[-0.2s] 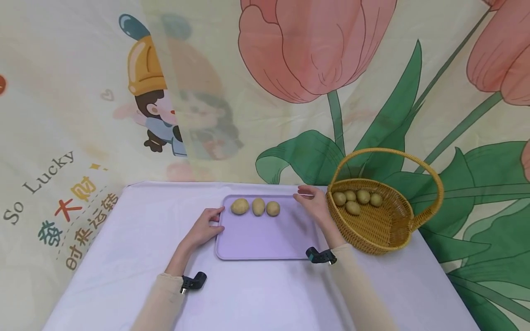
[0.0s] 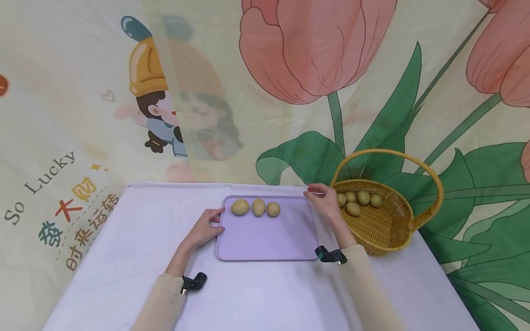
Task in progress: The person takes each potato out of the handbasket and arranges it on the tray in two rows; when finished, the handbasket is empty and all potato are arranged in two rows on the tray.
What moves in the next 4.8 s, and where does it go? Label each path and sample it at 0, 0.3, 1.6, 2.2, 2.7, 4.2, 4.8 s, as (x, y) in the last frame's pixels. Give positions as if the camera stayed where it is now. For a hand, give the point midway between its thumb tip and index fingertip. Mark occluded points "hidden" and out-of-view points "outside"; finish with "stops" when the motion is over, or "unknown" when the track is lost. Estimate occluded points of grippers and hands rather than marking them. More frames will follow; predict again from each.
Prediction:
small yellow potato: (353, 209) hidden (350, 209) (348, 198) (323, 192) (291, 210) (291, 210)
right hand: (306, 190) (333, 188) (353, 209) (349, 198) (324, 192) (291, 208) (298, 204)

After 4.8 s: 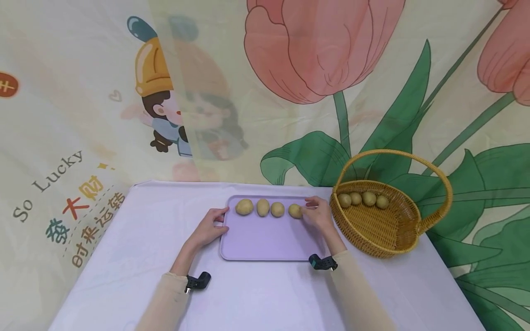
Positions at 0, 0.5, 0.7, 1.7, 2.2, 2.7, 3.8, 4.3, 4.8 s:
small yellow potato: (344, 200) hidden hidden (343, 200) (343, 201) (344, 201) (327, 203) (289, 212) (263, 223)
right hand: (303, 205) (328, 190) (339, 191) (346, 199) (346, 199) (348, 200) (328, 202) (290, 212) (264, 223)

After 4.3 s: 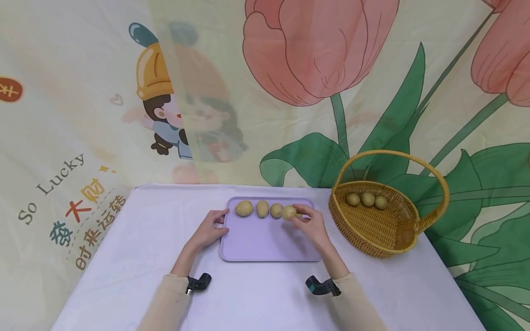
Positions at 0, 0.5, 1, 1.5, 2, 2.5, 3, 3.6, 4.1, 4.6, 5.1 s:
small yellow potato: (289, 212) (263, 224) (249, 229) (245, 232) (241, 236) stops
right hand: (290, 213) (264, 224) (248, 230) (244, 234) (243, 235) (242, 236) (256, 228) (296, 203) (331, 192) (354, 189) (355, 193)

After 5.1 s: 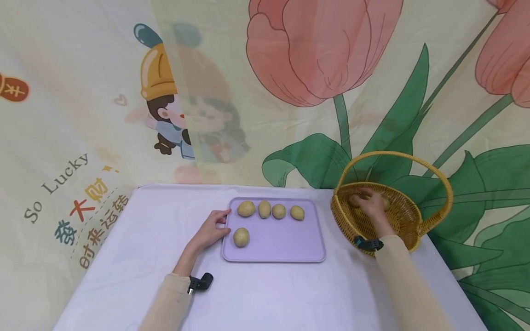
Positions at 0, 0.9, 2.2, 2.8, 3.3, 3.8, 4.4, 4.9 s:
small yellow potato: (354, 200) (354, 202) (338, 197) (299, 214) (267, 230) (261, 234) stops
right hand: (357, 194) (356, 200) (340, 196) (300, 212) (267, 227) (259, 232) stops

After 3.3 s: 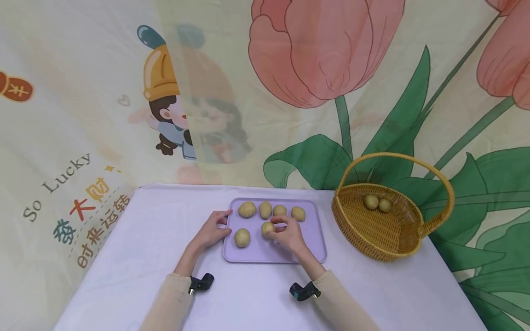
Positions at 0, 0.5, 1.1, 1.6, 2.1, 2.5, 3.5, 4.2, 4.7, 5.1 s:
right hand: (268, 228) (259, 234) (258, 234) (259, 233) (271, 221) (323, 198) (370, 196) (374, 198) (365, 201) (369, 202)

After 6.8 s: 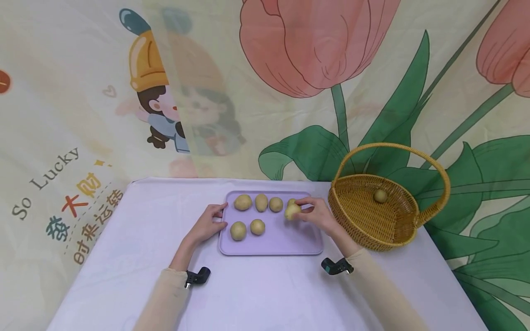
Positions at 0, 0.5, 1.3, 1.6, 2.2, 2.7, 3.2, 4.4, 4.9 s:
small yellow potato: (292, 212) (278, 223) stops
right hand: (294, 210) (278, 221) (275, 221) (283, 214) (345, 181) (382, 184) (385, 192) (380, 193) (377, 189)

